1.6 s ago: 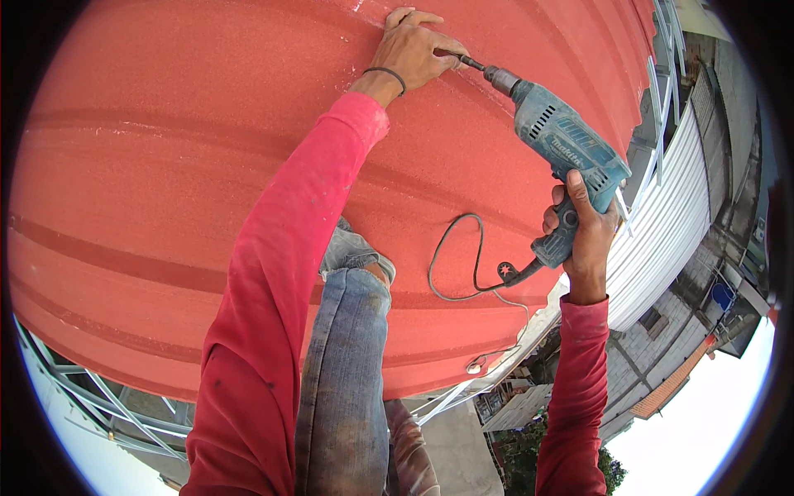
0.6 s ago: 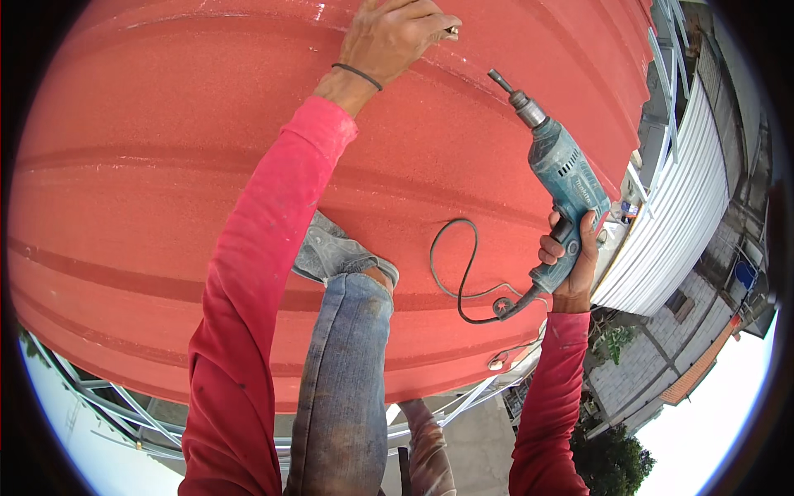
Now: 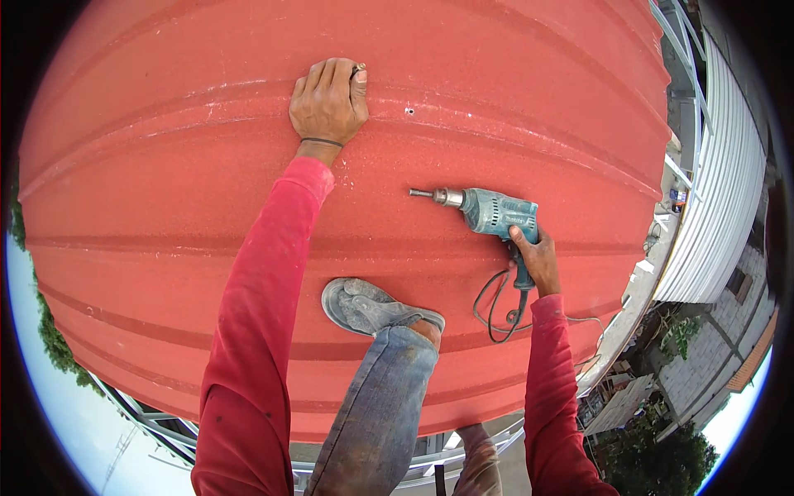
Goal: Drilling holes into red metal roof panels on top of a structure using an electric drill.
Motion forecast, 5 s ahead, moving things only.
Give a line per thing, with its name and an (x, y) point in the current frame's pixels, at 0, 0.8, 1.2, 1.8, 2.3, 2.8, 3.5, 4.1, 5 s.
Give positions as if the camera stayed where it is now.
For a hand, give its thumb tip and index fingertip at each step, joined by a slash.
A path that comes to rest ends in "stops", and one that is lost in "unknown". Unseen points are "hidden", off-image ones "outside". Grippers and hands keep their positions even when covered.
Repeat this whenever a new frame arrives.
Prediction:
teal corded electric drill: (499, 213) (506, 229) (518, 227) (499, 215) (501, 209) (557, 214) (504, 79) (429, 83) (428, 99)
hex-head roofing screw: (360, 67) (370, 76) (380, 74) (394, 99) (411, 97) (410, 90) (419, 93) (418, 100) (411, 103)
left hand: (364, 67)/(352, 71) (368, 72)/(360, 77) (382, 70)/(374, 73) (405, 104)/(407, 101) (408, 103)/(414, 101) (409, 96)/(409, 92) (418, 99)/(417, 93) (423, 100)/(414, 88) (417, 95)/(414, 98)
right hand: (513, 229)/(512, 235) (530, 231)/(540, 229) (541, 231)/(552, 229) (526, 219)/(535, 221) (527, 211)/(526, 223) (581, 251)/(561, 237) (528, 128)/(560, 75) (425, 120)/(450, 3) (443, 131)/(454, 34)

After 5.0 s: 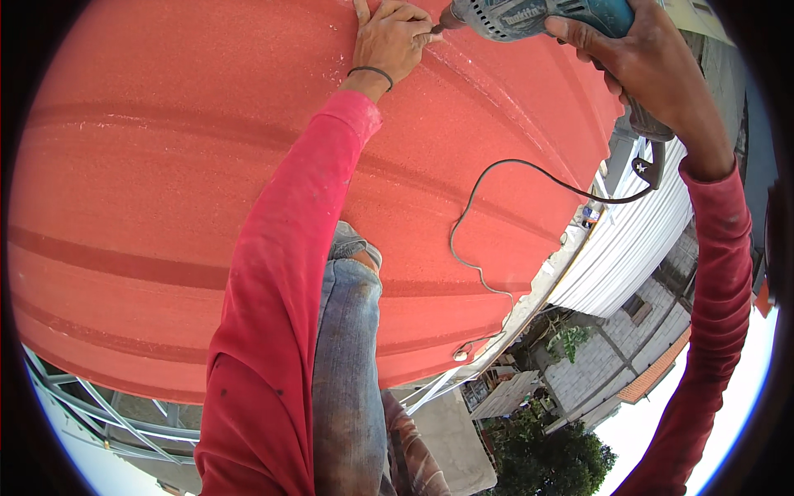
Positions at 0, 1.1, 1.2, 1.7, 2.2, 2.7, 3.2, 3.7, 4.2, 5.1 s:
teal corded electric drill: (533, 15) (524, 11) (524, 10) (521, 17) (572, 83) (559, 39) outside outside (499, 18) outside
left hand: (434, 30)/(427, 33) (434, 38)/(425, 35) (432, 36)/(426, 34) (433, 32)/(430, 34) (429, 29)/(428, 26) (431, 30)/(428, 32) (439, 32)/(430, 29) (412, 2)/outside outside outside
right hand: (545, 38)/outside (547, 44)/outside (530, 29)/outside (551, 25)/(581, 3) (572, 108)/(591, 116) (562, 73)/(594, 45) (546, 31)/outside (526, 25)/outside (551, 11)/outside (521, 22)/outside

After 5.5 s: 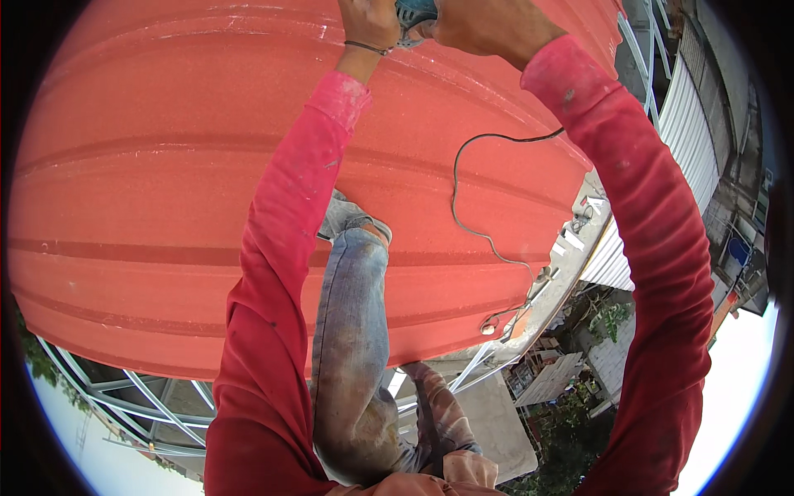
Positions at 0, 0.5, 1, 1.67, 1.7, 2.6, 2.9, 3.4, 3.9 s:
teal corded electric drill: (414, 15) (415, 24) (413, 35) (406, 45) (407, 45) (411, 55) (407, 57) (401, 15) (511, 219)
left hand: outside outside outside outside outside outside outside (286, 255)/(286, 229) (373, 445)/(375, 438)
right hand: (413, 28)/outside (421, 27)/outside (423, 27)/outside (414, 29)/outside (416, 29)/outside (423, 36)/outside (420, 37)/outside (410, 37)/outside (506, 231)/(505, 242)

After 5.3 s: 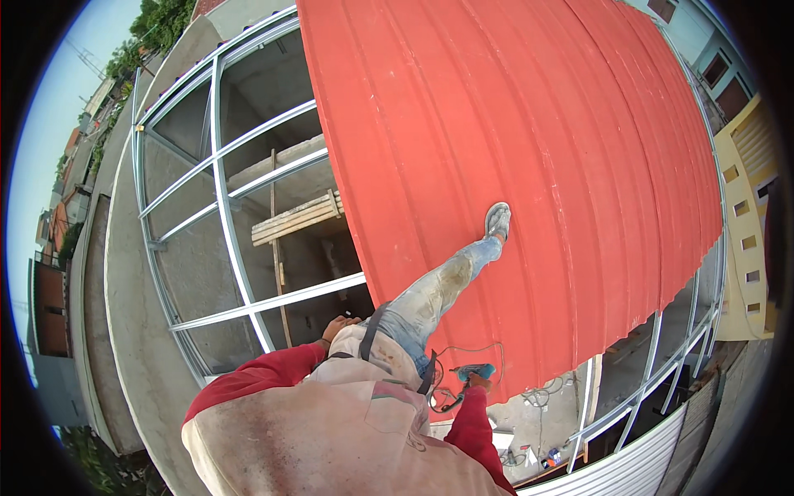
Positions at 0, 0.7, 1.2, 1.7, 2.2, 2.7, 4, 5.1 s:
teal corded electric drill: (475, 372) (461, 376) (457, 403) (450, 405) (446, 399) (439, 401) hidden (397, 397)
left hand: (359, 333)/(361, 327) (346, 329)/(348, 323) (357, 335)/(357, 327) (358, 339)/(358, 330) (355, 332)/(357, 329) (332, 320)/(336, 321) (372, 318)/(371, 323) (357, 236)/(354, 235)
right hand: (468, 372)/(468, 379) (454, 379)/(455, 387) (449, 404)/(451, 413) (434, 403)/(437, 412) (436, 400)/(437, 408) (429, 400)/(432, 409) (455, 410)/(462, 419) (388, 396)/(386, 401)

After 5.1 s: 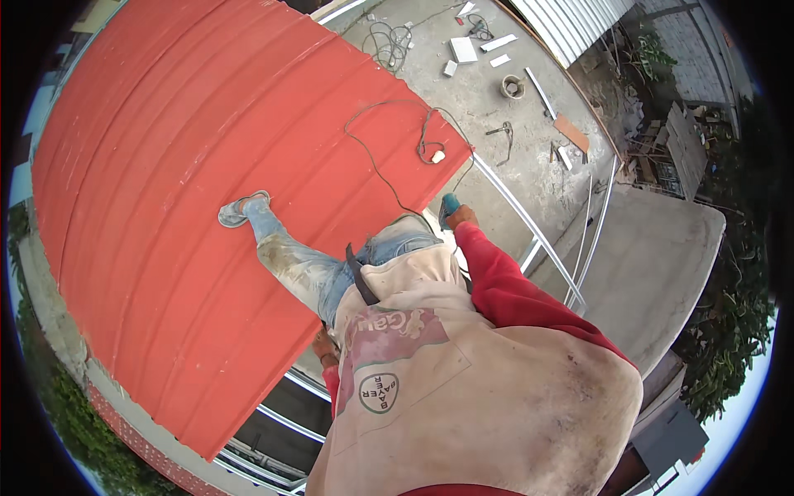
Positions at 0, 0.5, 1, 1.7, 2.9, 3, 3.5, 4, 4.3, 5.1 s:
teal corded electric drill: (449, 207) (449, 219) (435, 205) (454, 185) (456, 155) (463, 156) (479, 145) (467, 152) (472, 128) (261, 99)
handful of roofing screws: hidden (244, 307) (242, 277) hidden hidden hidden hidden hidden hidden (274, 319)
left hand: (321, 321)/(324, 320) (246, 296)/(253, 297) (247, 265)/(250, 273) (314, 353)/(321, 354) (332, 374)/(341, 371) (342, 370)/(351, 367) (335, 378)/(346, 376) (333, 369)/(343, 365) (360, 356)/(370, 352) (267, 312)/(277, 312)
right hand: (451, 218)/(460, 215) (447, 231)/(452, 230) (433, 217)/(444, 212) (455, 196)/(465, 186) (460, 159)/(469, 159) (467, 162)/(475, 163) (483, 153)/(490, 154) (470, 159)/(478, 156) (477, 133)/(485, 133) (266, 92)/(272, 98)

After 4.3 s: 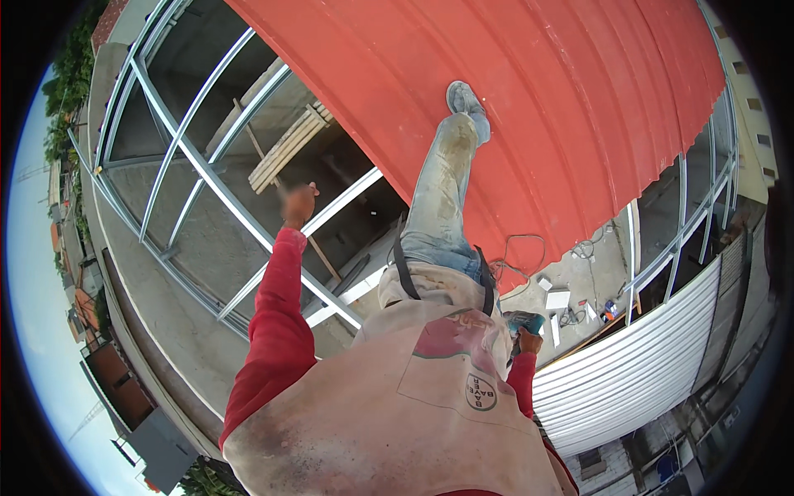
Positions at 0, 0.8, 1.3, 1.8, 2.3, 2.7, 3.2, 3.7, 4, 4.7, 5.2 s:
teal corded electric drill: (525, 322) (614, 160) (569, 89) (546, 97) (549, 114) (547, 117) (551, 137) (570, 138) (560, 130) (558, 66) outside
handful of roofing screws: hidden (369, 78) (437, 28) hidden hidden hidden hidden hidden hidden (495, 4) (503, 6)
left hand: (314, 181)/(316, 190) (381, 73)/(375, 82) (442, 28)/(432, 26) outside outside outside outside outside outside (503, 3)/(501, 8) outside
right hand: (520, 325)/(519, 333) (620, 170)/(611, 170) (554, 88)/(571, 90) (563, 96)/(560, 122) (563, 113)/(561, 135) (555, 120)/(560, 136) (550, 137)/(558, 148) (553, 138)/(566, 146) (553, 124)/(558, 140) (564, 59)/(555, 74) outside

